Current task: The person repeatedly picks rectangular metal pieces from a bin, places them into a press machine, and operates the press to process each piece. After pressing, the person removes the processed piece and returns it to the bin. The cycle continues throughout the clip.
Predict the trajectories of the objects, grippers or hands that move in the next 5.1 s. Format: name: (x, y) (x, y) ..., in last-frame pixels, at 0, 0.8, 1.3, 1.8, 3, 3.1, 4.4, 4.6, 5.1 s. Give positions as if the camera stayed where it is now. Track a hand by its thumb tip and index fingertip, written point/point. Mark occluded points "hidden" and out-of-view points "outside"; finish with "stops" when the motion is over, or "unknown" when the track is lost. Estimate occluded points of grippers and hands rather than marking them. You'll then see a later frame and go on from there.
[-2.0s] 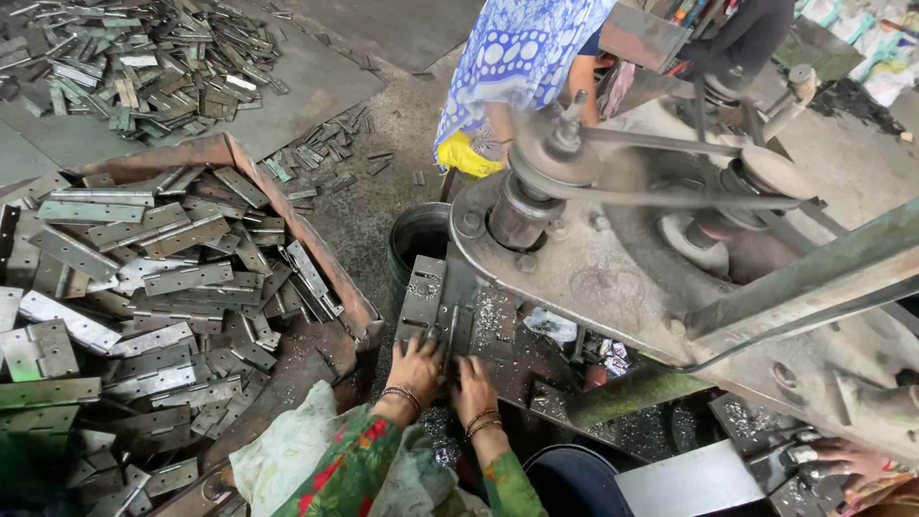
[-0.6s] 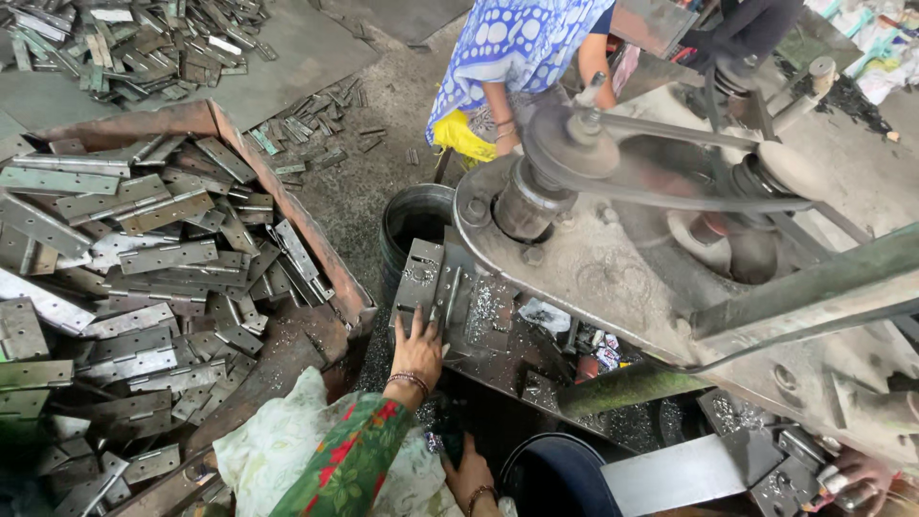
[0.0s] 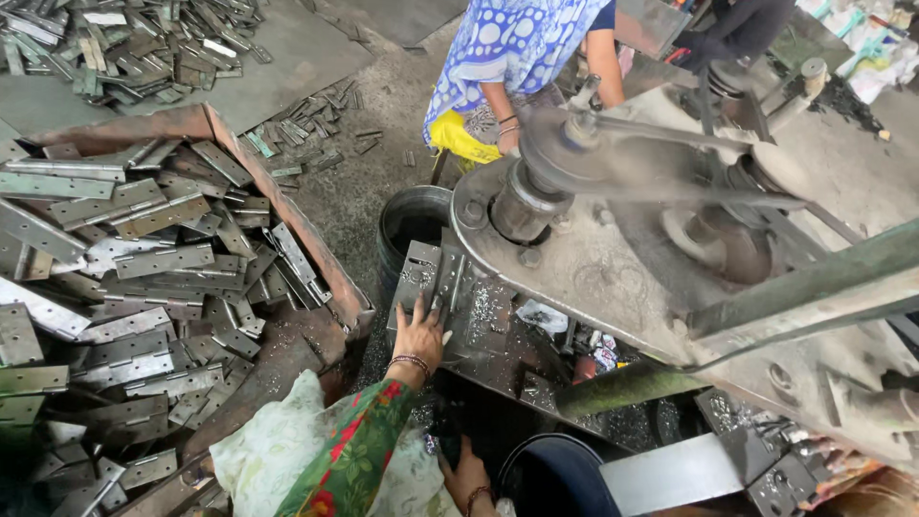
steel butt hinge: hidden hidden hidden (241, 338) (242, 339) (251, 325) (391, 342) (393, 333) (475, 319)
machine lever with dark green grip: (449, 447) (458, 449) (464, 449) (485, 429) (480, 442) (474, 438) (472, 430) stops
left hand: (449, 338)/(443, 311) (446, 317)/(444, 296) (459, 330)/(451, 313) (269, 364)/(271, 349) (256, 384)/(264, 349) (263, 365)/(267, 331) (393, 318)/(406, 307) (391, 314)/(412, 302) (453, 349)/(476, 335)
right hand: (439, 460)/(465, 437) (447, 458)/(469, 440) (446, 455)/(478, 432) (470, 445)/(499, 418) (467, 456)/(489, 431) (464, 454)/(484, 433) (463, 448)/(488, 426) stops

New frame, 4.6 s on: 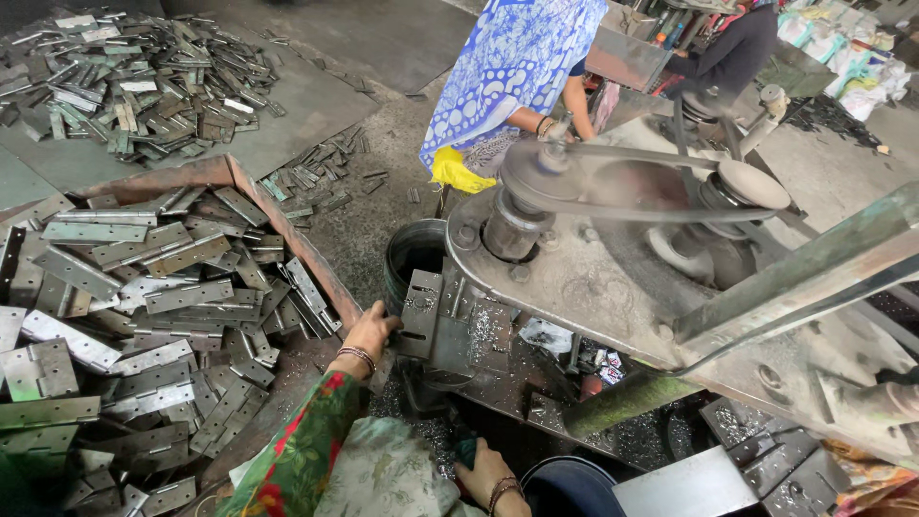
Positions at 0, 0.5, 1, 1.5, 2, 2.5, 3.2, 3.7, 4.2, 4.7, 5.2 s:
steel butt hinge: (383, 353) (458, 334) (441, 349) (445, 332) (439, 315) (449, 312) (448, 301) (449, 304) (446, 306) (444, 336) (438, 346)
machine lever with dark green grip: (467, 449) (462, 445) (464, 442) (456, 460) (455, 448) (459, 454) (459, 455) (450, 477) (457, 466) (459, 441) (465, 433)
left hand: (382, 335)/(401, 323) (438, 364)/(459, 349) (434, 377)/(436, 350) (439, 368)/(434, 350) (438, 347)/(429, 336) (441, 344)/(435, 332) (437, 338)/(434, 324) (440, 334)/(436, 320) (439, 341)/(436, 323) (427, 382)/(428, 364) (436, 363)/(441, 342)
right hand: (456, 467)/(480, 446) (454, 463)/(479, 441) (453, 458)/(477, 439) (447, 471)/(474, 444) (445, 461)/(469, 440) (449, 466)/(473, 441) (448, 469)/(469, 447) (438, 486)/(467, 456) (447, 482)/(475, 453) (451, 455)/(472, 434) (458, 434)/(476, 420)

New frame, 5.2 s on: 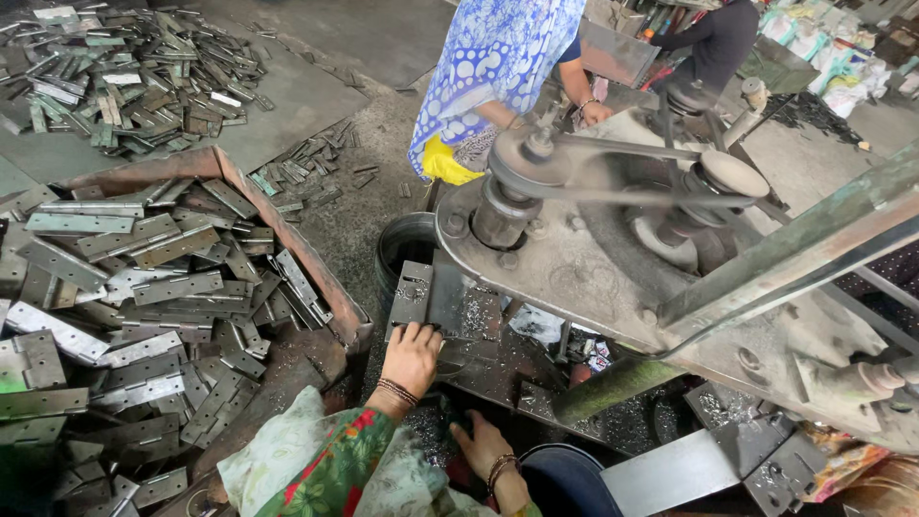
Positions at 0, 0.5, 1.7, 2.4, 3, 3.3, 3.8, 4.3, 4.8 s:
steel butt hinge: (432, 339) (479, 351) (441, 320) (431, 298) (442, 293) (443, 287) (454, 285) stops
steel butt hinge: (220, 409) (220, 409) (220, 409) (220, 409) (220, 409) (220, 409) (220, 409) (238, 395) (232, 395)
machine lever with dark green grip: (459, 425) hidden (457, 448) (447, 439) (454, 445) (446, 459) (477, 435) (495, 426) (493, 436)
left hand: (430, 356)/(435, 335) (437, 337)/(436, 321) (439, 358)/(430, 341) (429, 333)/(424, 324) (435, 336)/(431, 316) (439, 328)/(434, 312) (402, 322)/(392, 304) (254, 411)/(246, 385) (239, 407)/(234, 379)
right hand: (452, 426)/(470, 412) (490, 375)/(499, 368) (446, 463)/(471, 432) (436, 463)/(461, 434) (441, 460)/(467, 434) (435, 469)/(464, 440) (462, 448)/(483, 420) (479, 439)/(496, 408) (471, 443)/(494, 417)

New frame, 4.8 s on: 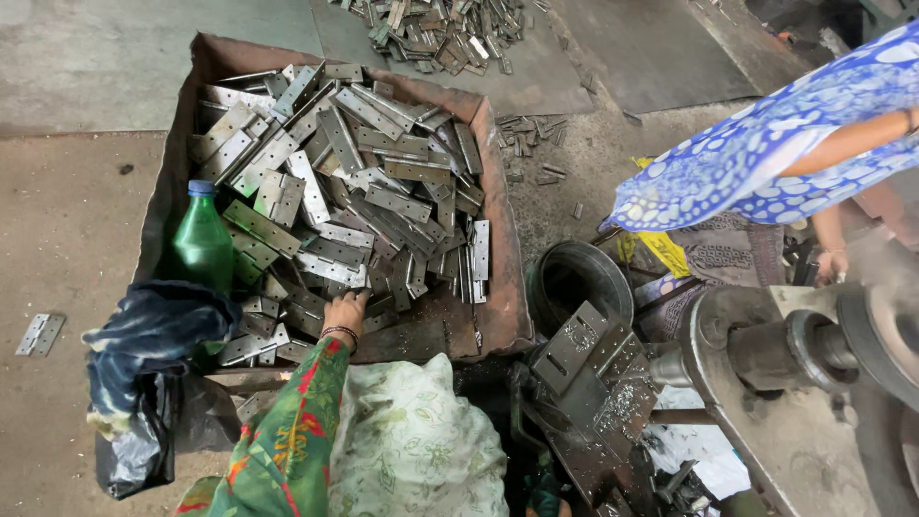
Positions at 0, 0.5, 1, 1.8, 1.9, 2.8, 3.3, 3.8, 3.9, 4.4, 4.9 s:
steel butt hinge: (366, 309) (399, 270) (599, 393) (602, 370) (607, 370) (610, 357) (616, 347) (608, 333) (608, 332) (607, 348) (591, 392)
machine lever with dark green grip: (544, 495) (526, 486) (518, 476) (522, 477) (513, 480) (511, 475) (502, 483) (499, 476) (494, 472) (518, 474) (521, 475)
left hand: (357, 316)/(366, 291) (394, 288)/(389, 260) (548, 427)/(561, 393) (550, 397)/(561, 383) (548, 400)/(564, 384) (561, 376)/(562, 361) (569, 371)/(568, 356) (563, 353)/(564, 339) (565, 354)/(564, 340) (563, 378)/(557, 362) (536, 404)/(544, 390)
right hand: (521, 487)/(553, 477) (508, 493)/(542, 477) (504, 486)/(534, 476) (507, 487)/(539, 477) (499, 488)/(536, 476) (500, 480)/(529, 471) (491, 482)/(526, 473) (491, 478)/(521, 472) (485, 477)/(517, 468) (508, 481)/(532, 476) (513, 481)/(540, 472)

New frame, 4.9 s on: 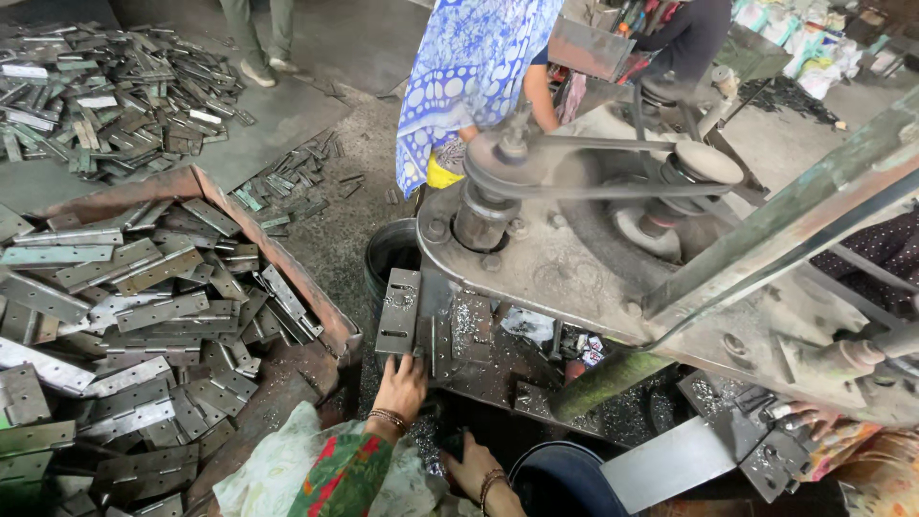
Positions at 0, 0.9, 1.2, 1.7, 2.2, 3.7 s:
steel butt hinge: (432, 343) (436, 328) (434, 331) (432, 327) (435, 311) (442, 288)
machine lever with dark green grip: (452, 444) (451, 428) (451, 422) (449, 462) (454, 457) (458, 465)
left hand: (421, 382)/(422, 366) (425, 367)/(420, 338) (427, 373)/(426, 351) (432, 365)/(422, 348) (435, 349)/(426, 338) (445, 336)/(438, 322)
right hand: (445, 454)/(468, 429) (445, 379)/(441, 356) (447, 435)/(461, 396) (443, 473)/(466, 439) (442, 476)/(466, 443) (443, 470)/(472, 438)

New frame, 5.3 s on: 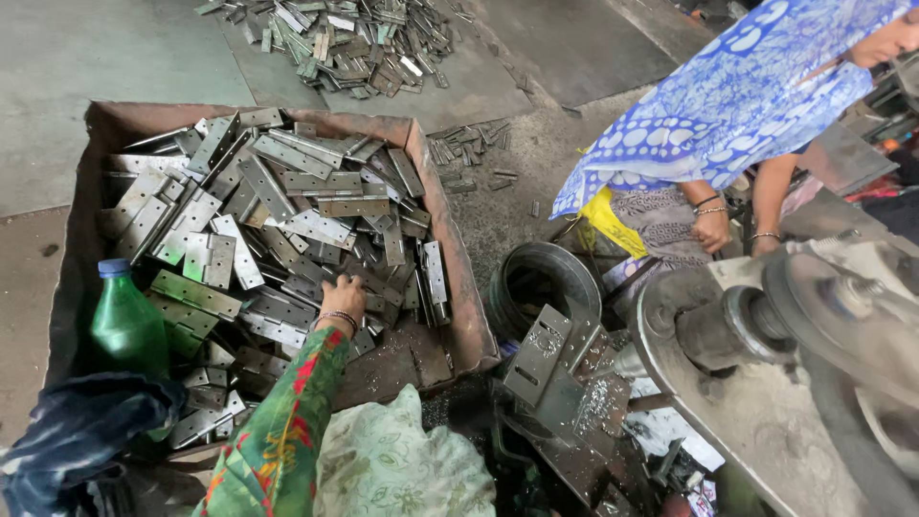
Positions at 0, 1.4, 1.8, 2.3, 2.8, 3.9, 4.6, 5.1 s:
steel butt hinge: (366, 289) (435, 339) (495, 342) (536, 374) (540, 375) (545, 368) (545, 351) (553, 339)
machine lever with dark green grip: hidden (515, 488) (515, 482) (516, 485) (515, 486) (492, 499) stops
left hand: (357, 301)/(358, 297) (422, 328)/(429, 297) (478, 353)/(490, 325) (518, 397)/(526, 374) (525, 414)/(517, 391) (524, 404)/(520, 386) (533, 385)/(520, 372) (538, 367)/(531, 360)
right hand: (518, 500)/(548, 483) (505, 501)/(531, 485) (500, 498)/(524, 486) (503, 502)/(528, 487) (502, 502)/(530, 487) (477, 505)/(513, 483) (475, 499)/(510, 479) (485, 505)/(520, 485)

